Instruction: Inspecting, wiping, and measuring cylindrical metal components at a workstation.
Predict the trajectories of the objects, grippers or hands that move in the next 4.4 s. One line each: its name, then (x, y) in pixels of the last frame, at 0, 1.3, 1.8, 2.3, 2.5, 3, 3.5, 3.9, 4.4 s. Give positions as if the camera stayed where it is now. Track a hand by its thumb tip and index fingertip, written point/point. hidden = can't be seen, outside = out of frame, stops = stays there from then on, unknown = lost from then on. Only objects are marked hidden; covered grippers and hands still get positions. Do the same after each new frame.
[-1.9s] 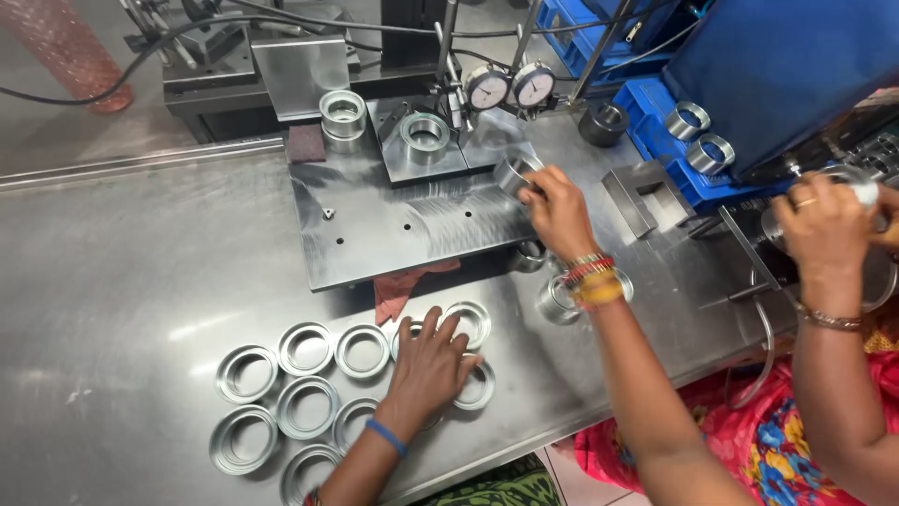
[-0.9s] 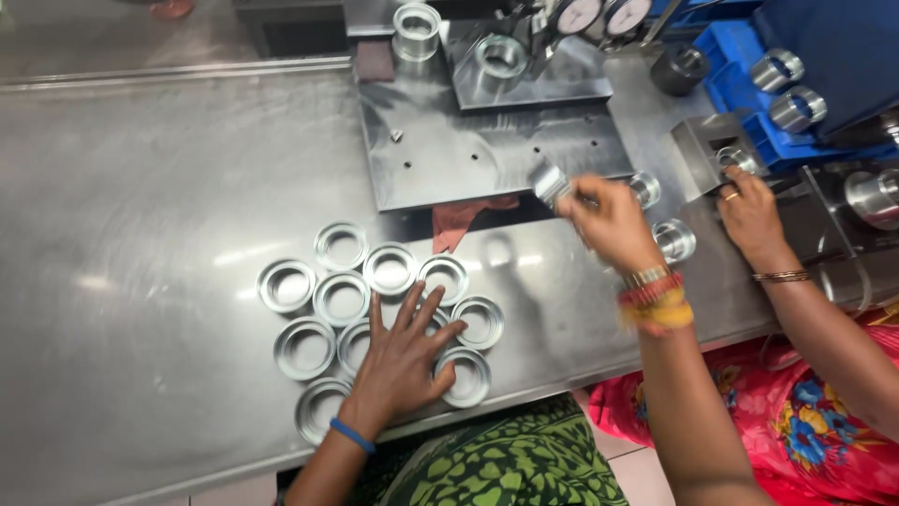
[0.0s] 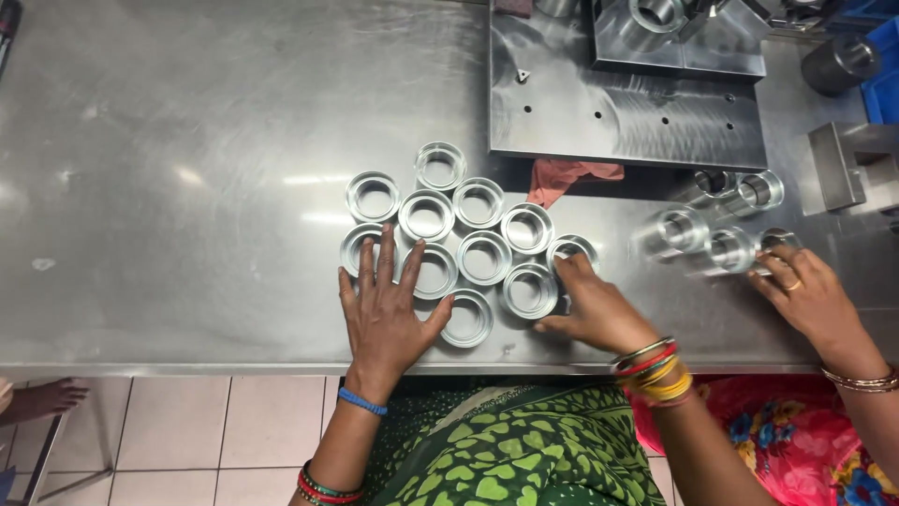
pink wiping cloth: (565, 177) (570, 260) (504, 253) (518, 313) (624, 316) (450, 299) (461, 293) (467, 284) (520, 276)
steel ring 1: (465, 318) (422, 296) (418, 291) (414, 286) (413, 283) (433, 332) (455, 329) (458, 325) (473, 304)
steel ring 3: (428, 271) (403, 235) stops
steel ring 5: (368, 253) (353, 207) stops
steel ring 7: (572, 257) (508, 230) stops
left hand: (450, 299)/(422, 241) (542, 275)/(541, 257) (483, 249)/(495, 254) (456, 257)/(473, 251) (446, 297)/(441, 276) (453, 329)/(446, 319) (485, 347)/(485, 321) (490, 344)/(488, 320) (475, 337)/(466, 305)
right hand: (535, 331)/(548, 261) (592, 254)/(601, 235) (562, 259)/(571, 207) (556, 339)/(547, 319) (678, 309)/(633, 321) (466, 301)/(448, 283) (473, 317)/(452, 282) (459, 318)/(457, 271) (500, 301)/(502, 246)

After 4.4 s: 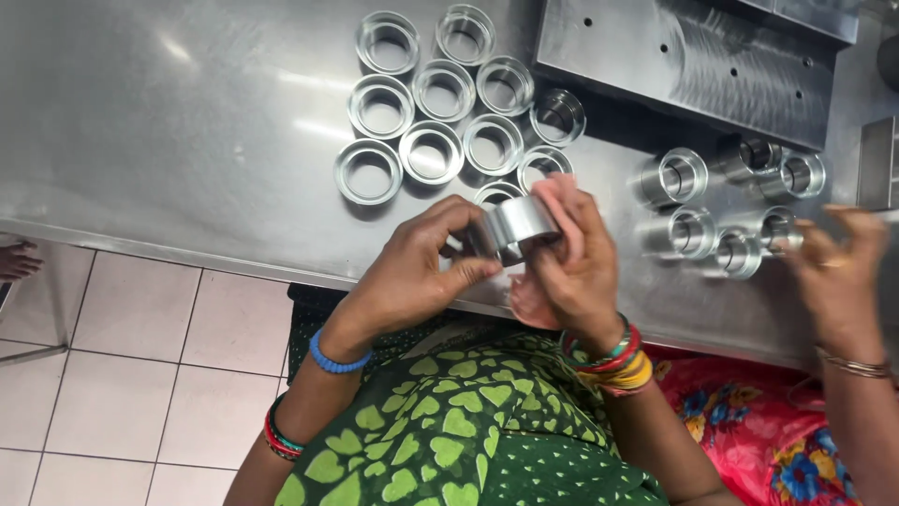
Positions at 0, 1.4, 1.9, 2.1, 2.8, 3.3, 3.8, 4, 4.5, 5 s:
pink wiping cloth: (556, 218) (475, 233) (586, 218) (567, 211) (501, 311) (503, 301) (534, 245) (529, 257) (503, 237) (539, 241)
steel ring 1: (514, 229) (417, 233) (253, 172) (163, 90) stops
steel ring 2: (368, 171) (368, 171) (368, 171) (382, 174) (486, 246) (493, 239) (480, 207) (486, 197) (468, 204) (261, 180)
left hand: (499, 270)/(494, 235) (372, 182)/(438, 180) (296, 180)/(252, 124) (393, 208)/(379, 168) (486, 292)/(485, 263) (497, 291)/(490, 261) (467, 230)/(468, 149) (472, 233)/(464, 155) (458, 193)/(460, 158) (302, 197)/(253, 135)
right hand: (531, 240)/(547, 179) (470, 264)/(452, 236) (580, 213)/(586, 182) (546, 200)/(569, 169) (478, 249)/(466, 204) (495, 237)/(475, 213) (506, 244)/(524, 182) (518, 220)/(523, 164) (478, 243)/(488, 182) (524, 236)/(528, 200)

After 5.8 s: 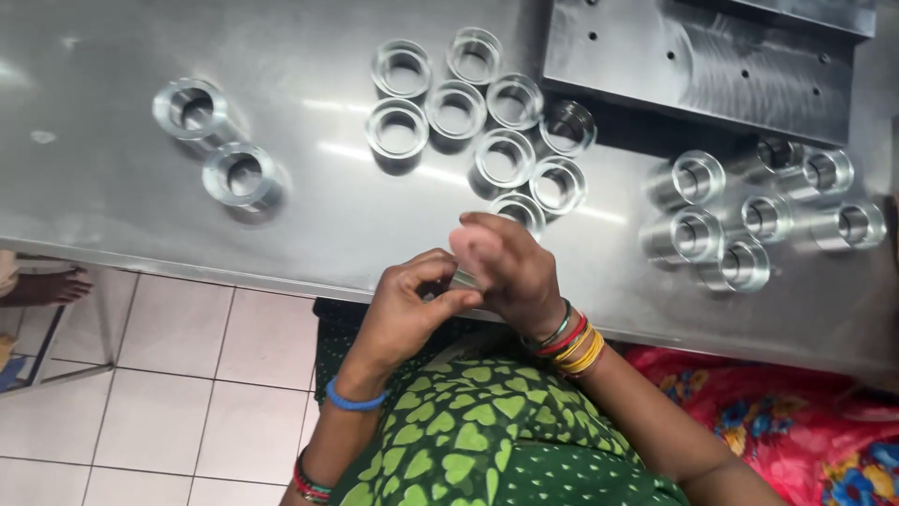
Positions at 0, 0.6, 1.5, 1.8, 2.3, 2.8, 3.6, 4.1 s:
pink wiping cloth: (475, 249) (519, 331) (538, 264) (483, 277) (621, 255) (610, 249) (492, 253) (542, 247)
steel ring 3: (464, 274) (515, 261) (480, 234) (457, 235) (371, 235) (301, 197) stops
steel ring 4: (515, 216) (515, 216) (515, 216) (515, 216) (515, 216) (507, 249) (477, 285) (498, 262)
left hand: (475, 292)/(476, 271) (513, 317)/(510, 288) (487, 231)/(485, 183) (431, 206)/(465, 187) (416, 231)/(384, 176) (497, 282)/(514, 256) (505, 300)/(508, 284) (501, 298)/(491, 267)
right hand: (453, 275)/(471, 238) (507, 264)/(492, 227) (505, 267)/(530, 199) (477, 290)/(476, 236) (611, 234)/(618, 217) (588, 238)/(616, 195) (476, 285)/(482, 240) (529, 259)/(535, 207)

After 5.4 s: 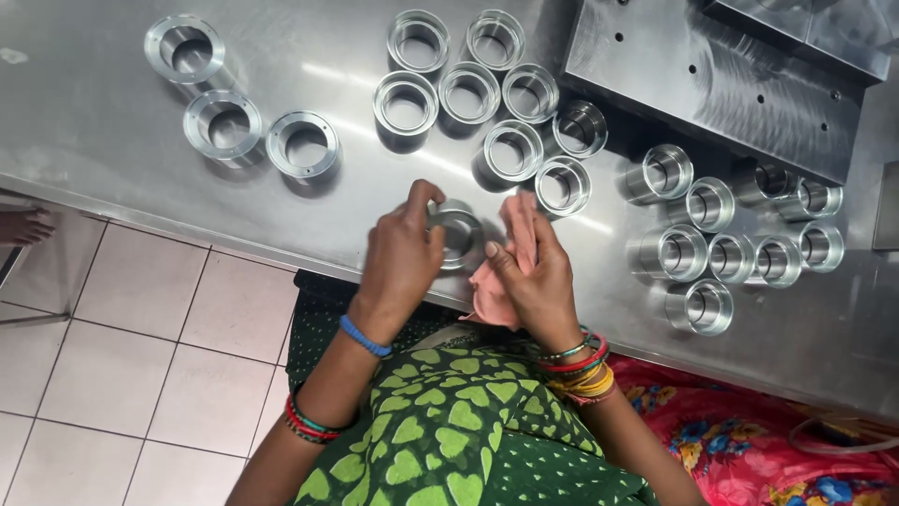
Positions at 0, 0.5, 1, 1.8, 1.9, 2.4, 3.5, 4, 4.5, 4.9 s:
pink wiping cloth: (508, 263) (529, 260) (526, 263) (503, 237) (519, 220) (571, 242) (584, 260) (502, 246) (529, 245) (556, 242)
steel ring 3: (302, 143) (300, 123) (262, 62) stops
steel ring 4: (452, 236) (296, 192) (263, 128) stops
steel ring 5: (405, 103) (405, 103) (413, 109) (500, 260) (513, 253) (508, 227) (329, 157) stops
steel ring 6: (513, 150) (513, 150) (513, 150) (513, 150) (513, 150) (513, 150) (513, 150) (494, 263) (522, 272) (529, 250)
left hand: (438, 225)/(435, 196) (297, 175)/(304, 136) (408, 152)/(419, 134) (510, 291)/(515, 269) (514, 292)/(515, 269) (490, 258)/(498, 211) (452, 189)/(483, 155) (496, 267)/(498, 244) (524, 298)/(520, 283) (515, 297)/(509, 258)
right hand: (489, 249)/(512, 205) (517, 245)/(538, 196) (514, 248)/(534, 197) (481, 255)/(493, 213) (517, 255)/(512, 201) (531, 255)/(562, 196) (577, 241)/(601, 200) (497, 262)/(498, 241) (507, 269)/(524, 220) (545, 252)/(555, 203)

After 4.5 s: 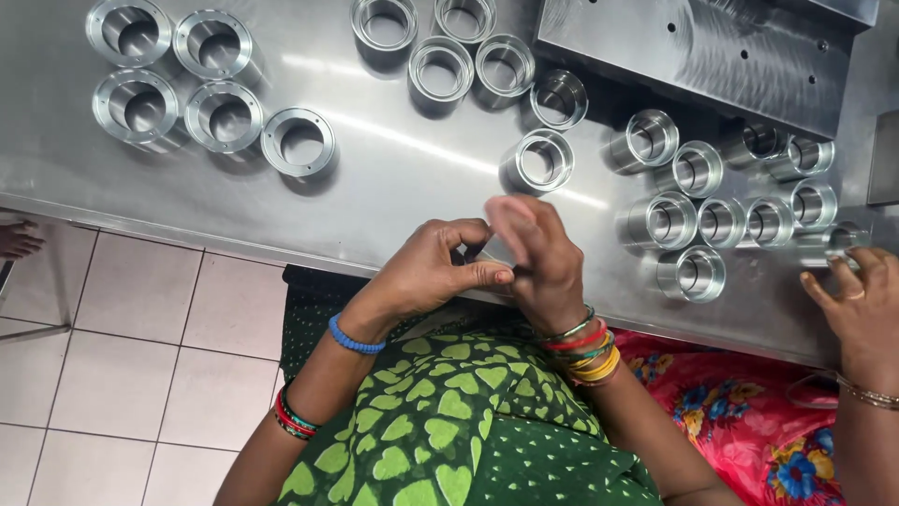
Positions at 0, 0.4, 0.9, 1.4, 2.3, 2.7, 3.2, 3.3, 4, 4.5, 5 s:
pink wiping cloth: (508, 225) (537, 221) (530, 241) (519, 284) (531, 247) (537, 255) (539, 258) (538, 257) (481, 230) (510, 206) (548, 242)
steel ring 1: (128, 29) (128, 29) (128, 29) (128, 29) (128, 29) (91, 19) hidden hidden hidden hidden hidden
steel ring 2: (135, 105) (135, 105) (135, 105) (135, 105) (135, 105) (86, 95) (29, 115) (17, 117) stops
steel ring 3: (212, 44) (212, 44) (212, 44) (212, 44) (212, 44) outside hidden hidden hidden hidden hidden
steel ring 4: (222, 117) (222, 117) (222, 117) (222, 117) (219, 114) (175, 69) (43, 37) (16, 30) stops
steel ring 5: (298, 142) (298, 142) (298, 142) (298, 142) (288, 88) (248, 33) outside outside stops
steel ring 6: (492, 250) (499, 227) (468, 211) (484, 207) (288, 156) (259, 104) (80, 27) (87, 34) stops
steel ring 7: (544, 159) (544, 159) (544, 159) (544, 159) (544, 159) (544, 159) (544, 159) (544, 159) (481, 252) (513, 244) (502, 212)
left hand: (507, 279)/(504, 265) (498, 279)/(491, 240) (485, 223)/(495, 169) (474, 210)/(482, 186) (354, 193)/(336, 121) (316, 155)/(298, 72) (186, 68)/(163, 1) (279, 65)/(287, 22) (481, 278)/(485, 254) (507, 282)/(496, 268) (470, 236)/(487, 184)
right hand: (489, 251)/(502, 200) (527, 232)/(534, 181) (499, 248)/(528, 190) (526, 222)/(522, 186) (518, 239)/(524, 204) (523, 245)/(527, 214) (528, 249)/(531, 223) (529, 248)/(533, 217) (460, 258)/(468, 215) (503, 251)/(502, 194) (518, 249)/(538, 193)

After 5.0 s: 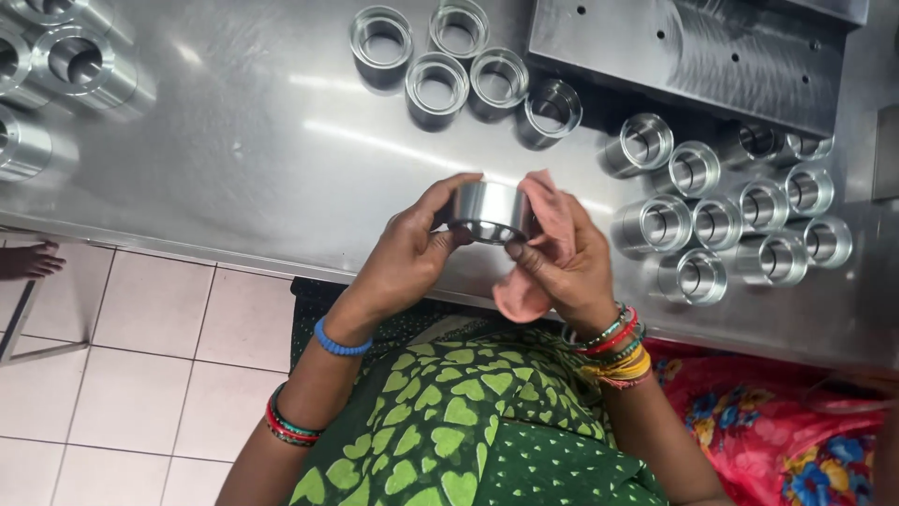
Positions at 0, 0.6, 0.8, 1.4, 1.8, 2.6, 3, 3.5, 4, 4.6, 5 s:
pink wiping cloth: (542, 239) (532, 256) (586, 247) (586, 237) (512, 220) (537, 220) (527, 248) (561, 251) (544, 237) (516, 226) (548, 231)
steel ring 7: (490, 211) (434, 215) (396, 206) (292, 180) stops
steel ring 8: (552, 108) (552, 108) (552, 108) (507, 182) (502, 253) (506, 237) (475, 208) (368, 182) (354, 181) stops
steel ring 9: (437, 83) (437, 83) (437, 83) (437, 83) (437, 83) (437, 83) (437, 83) (437, 83) (465, 184) (501, 255) (516, 233)
left hand: (464, 238)/(478, 185) (442, 184)/(449, 148) (429, 223)/(411, 158) (505, 219)/(508, 207) (498, 294)/(499, 271) (503, 284)/(491, 250) (469, 231)/(464, 148) (371, 185)/(393, 154) (478, 215)/(469, 193) (519, 285)/(517, 265) (517, 279)/(509, 242)
right hand: (512, 248)/(529, 190) (512, 251)/(517, 218) (569, 232)/(579, 203) (571, 230)/(589, 194) (503, 254)/(496, 206) (533, 247)/(529, 182) (495, 253)/(512, 202) (543, 241)/(552, 205) (534, 241)/(544, 188) (499, 254)/(501, 206) (542, 243)/(545, 177)

